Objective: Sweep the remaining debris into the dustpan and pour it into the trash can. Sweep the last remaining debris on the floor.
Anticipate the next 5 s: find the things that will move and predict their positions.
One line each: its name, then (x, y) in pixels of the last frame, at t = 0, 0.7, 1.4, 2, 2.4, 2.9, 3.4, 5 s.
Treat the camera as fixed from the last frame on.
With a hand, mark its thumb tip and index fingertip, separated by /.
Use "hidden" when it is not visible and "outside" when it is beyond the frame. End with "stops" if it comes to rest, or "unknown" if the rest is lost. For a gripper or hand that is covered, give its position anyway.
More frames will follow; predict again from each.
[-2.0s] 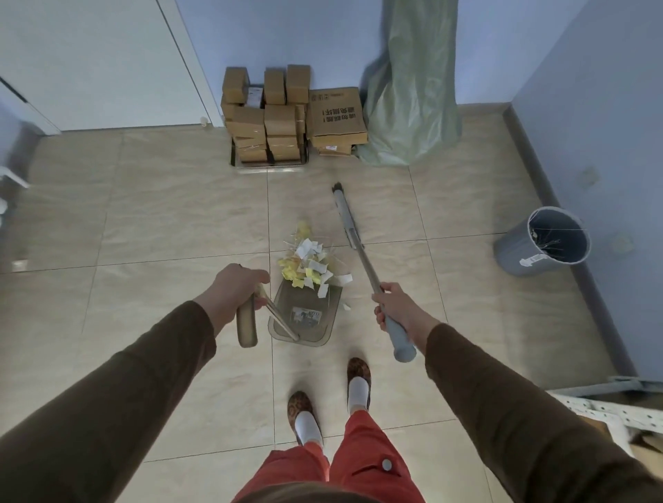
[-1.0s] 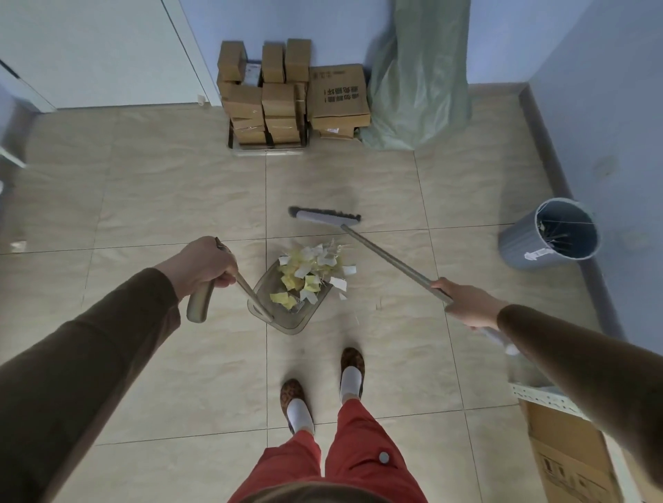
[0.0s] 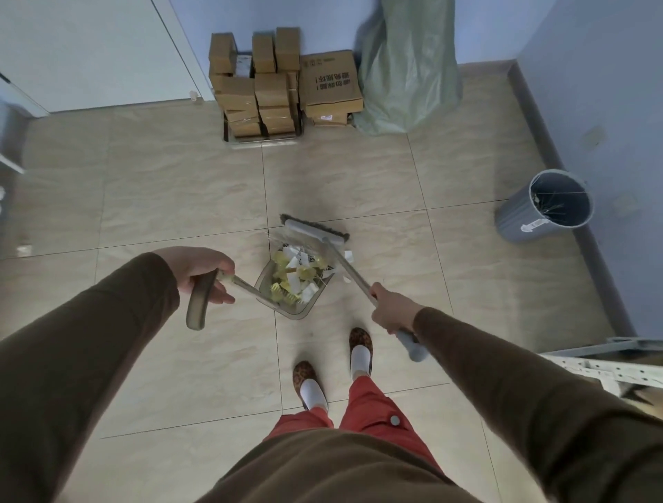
gray broom with metal pole: (350, 271) (352, 280) (373, 296) (442, 271) (589, 270) outside outside outside
long-handled translucent dustpan: (284, 290) (282, 290) (284, 275) (343, 210) (438, 177) (566, 148) (572, 159) (449, 180)
pile of yellow and white scraps: (297, 274) (292, 281) (292, 273) (359, 207) (475, 166) (611, 146) (596, 171) (556, 202)
crumpled white paper scrap: (348, 255) (342, 277) stops
left hand: (230, 281)/(226, 279) (244, 276)/(239, 282) (241, 280)/(248, 270) (315, 232)/(327, 219) (458, 197)/(470, 183) (655, 193)/(662, 184) (609, 230)/(616, 225) (538, 146)/(534, 151)
right hand: (382, 313)/(373, 297) (381, 317)/(373, 300) (423, 352)/(409, 323) (455, 332)/(457, 308) (584, 336)/(589, 316) outside outside outside

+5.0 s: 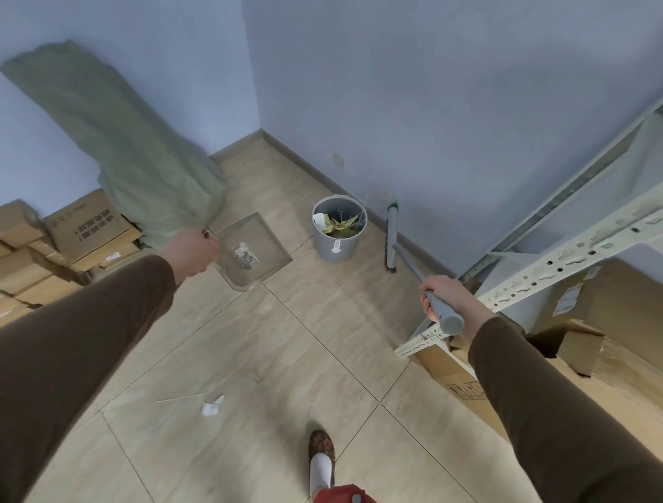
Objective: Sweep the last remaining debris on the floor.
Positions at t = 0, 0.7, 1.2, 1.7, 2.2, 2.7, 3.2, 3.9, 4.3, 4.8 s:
gray broom with metal pole: (408, 261) (369, 257) (368, 247) (385, 232) (380, 247) (383, 269) (327, 305) (356, 341) (255, 404) (187, 464)
long-handled translucent dustpan: (247, 254) (209, 276) (209, 281) stops
left hand: (207, 247)/(212, 249) (148, 220)/(147, 208) unknown
right hand: (422, 290)/(421, 287) (383, 274)/(383, 278) (381, 264)/(380, 267) (392, 249)/(385, 247) (388, 268)/(384, 267) (417, 300)/(406, 287) (350, 346)/(342, 332) (357, 381)/(360, 366) (245, 458)/(255, 432) outside/(214, 474)

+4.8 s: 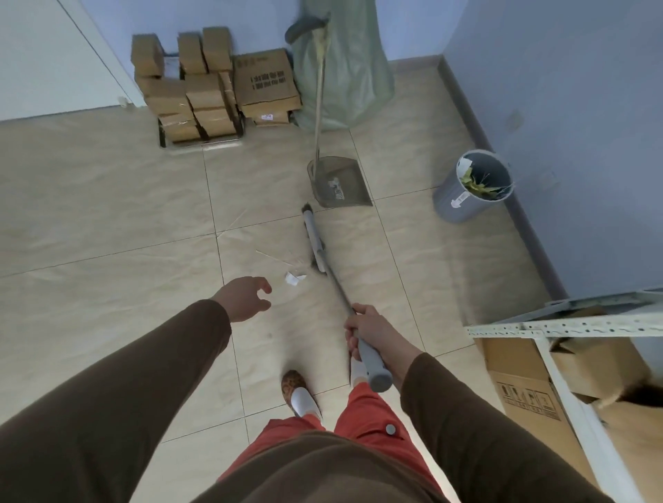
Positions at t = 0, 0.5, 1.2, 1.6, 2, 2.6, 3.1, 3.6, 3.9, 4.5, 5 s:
gray broom with metal pole: (338, 288) (329, 309) (309, 218) (275, 174) (321, 210) (285, 160) (286, 217) (253, 210) (270, 223) (339, 191) (355, 204)
left hand: (267, 303)/(268, 291) (244, 317)/(246, 306) (224, 289)/(225, 279) (216, 265)/(215, 257) (223, 269)/(222, 262) (216, 279)/(218, 270) (214, 274)/(216, 265) (202, 294)/(202, 285) (199, 303)/(200, 294) (211, 271)/(214, 261) (281, 119)/(284, 107)
right hand: (349, 326)/(350, 308) (318, 344)/(321, 329) (333, 253)/(329, 235) (303, 192)/(294, 188) (372, 218)/(356, 214) (296, 190)/(290, 184) (311, 247)/(302, 236) (291, 228)/(284, 221) (330, 215)/(307, 215) (418, 165)/(403, 165) (410, 240)/(413, 243)

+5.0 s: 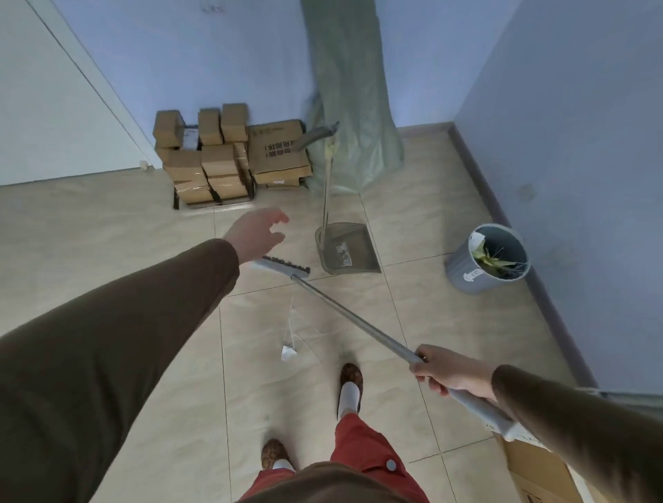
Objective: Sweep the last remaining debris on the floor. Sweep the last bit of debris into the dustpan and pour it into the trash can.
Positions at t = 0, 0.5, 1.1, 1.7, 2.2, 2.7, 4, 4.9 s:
gray broom with metal pole: (356, 319) (391, 288) (417, 355) (374, 395) (353, 368) (340, 449) (294, 417) (283, 448)
long-handled translucent dustpan: (340, 248) (342, 246) (333, 252) (226, 331) (243, 401) (248, 396) (234, 406) (217, 407)
crumpled white paper scrap: (288, 353) (288, 353) (288, 353) (288, 353) (288, 353) (290, 373) (250, 387) (223, 391)
left hand: (281, 235)/(285, 220) (338, 154)/(332, 123) (298, 230)/(293, 227) (88, 393)/(69, 403) (139, 439)/(132, 440) (170, 413)/(161, 414) (97, 482)/(97, 485) (72, 490)/(70, 490)
right hand: (416, 370)/(419, 373) (432, 322)/(430, 328) (461, 394)/(464, 399) (403, 433)/(406, 430) (368, 397)/(366, 388) (380, 482)/(370, 465) (322, 453)/(319, 435) (327, 472)/(320, 455)

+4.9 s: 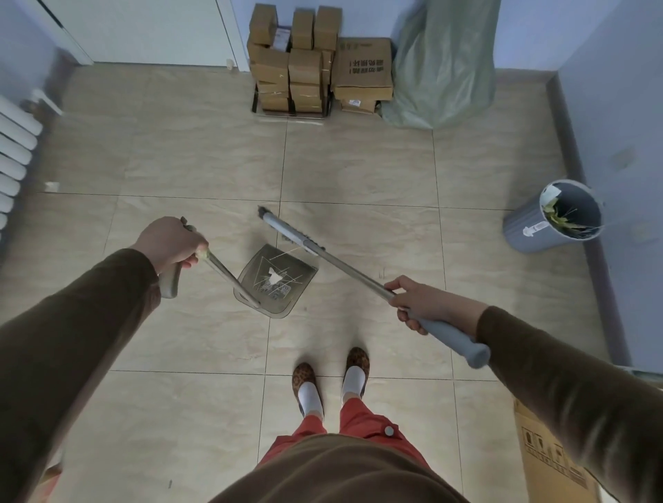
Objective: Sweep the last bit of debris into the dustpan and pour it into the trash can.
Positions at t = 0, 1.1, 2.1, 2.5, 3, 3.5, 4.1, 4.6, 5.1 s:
gray broom with metal pole: (356, 275) (347, 285) (399, 282) (482, 292) (657, 312) outside outside outside outside
long-handled translucent dustpan: (269, 285) (273, 304) (314, 278) (402, 229) (640, 160) outside outside outside outside
crumpled white paper scrap: (273, 277) (272, 303) (310, 273) (390, 222) (588, 152) outside outside outside outside
left hand: (201, 251)/(198, 252) (211, 262)/(206, 262) (282, 238)/(278, 234) (364, 208)/(375, 190) (578, 149)/(596, 140) (653, 193)/outside (622, 202)/(636, 218) outside (653, 126)/outside
right hand: (392, 297)/(385, 289) (376, 308)/(371, 298) (410, 313)/(411, 305) (479, 334)/(485, 325) (630, 356)/(634, 350) outside outside outside outside

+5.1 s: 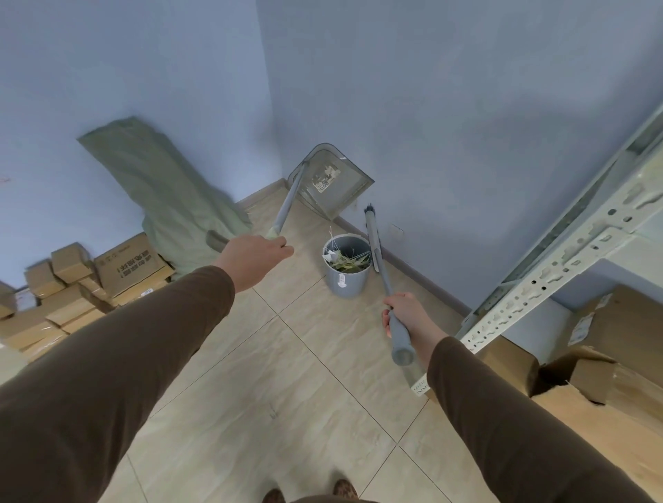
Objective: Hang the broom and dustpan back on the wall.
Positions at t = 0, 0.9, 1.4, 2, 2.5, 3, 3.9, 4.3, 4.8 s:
gray broom with metal pole: (385, 280) (306, 252) (277, 182) (282, 65) outside outside outside outside outside
long-handled translucent dustpan: (321, 180) (243, 289) (241, 290) (253, 196) (295, 110) (300, 59) (293, 14) (288, 6) (294, 1)
left hand: (255, 252)/(277, 250) (215, 226)/(227, 220) (189, 190)/(191, 180) (226, 72)/(232, 60) outside outside outside outside outside
right hand: (383, 300)/(384, 299) (319, 222)/(312, 233) (269, 131)/(260, 154) outside/(280, 18) outside outside outside outside outside

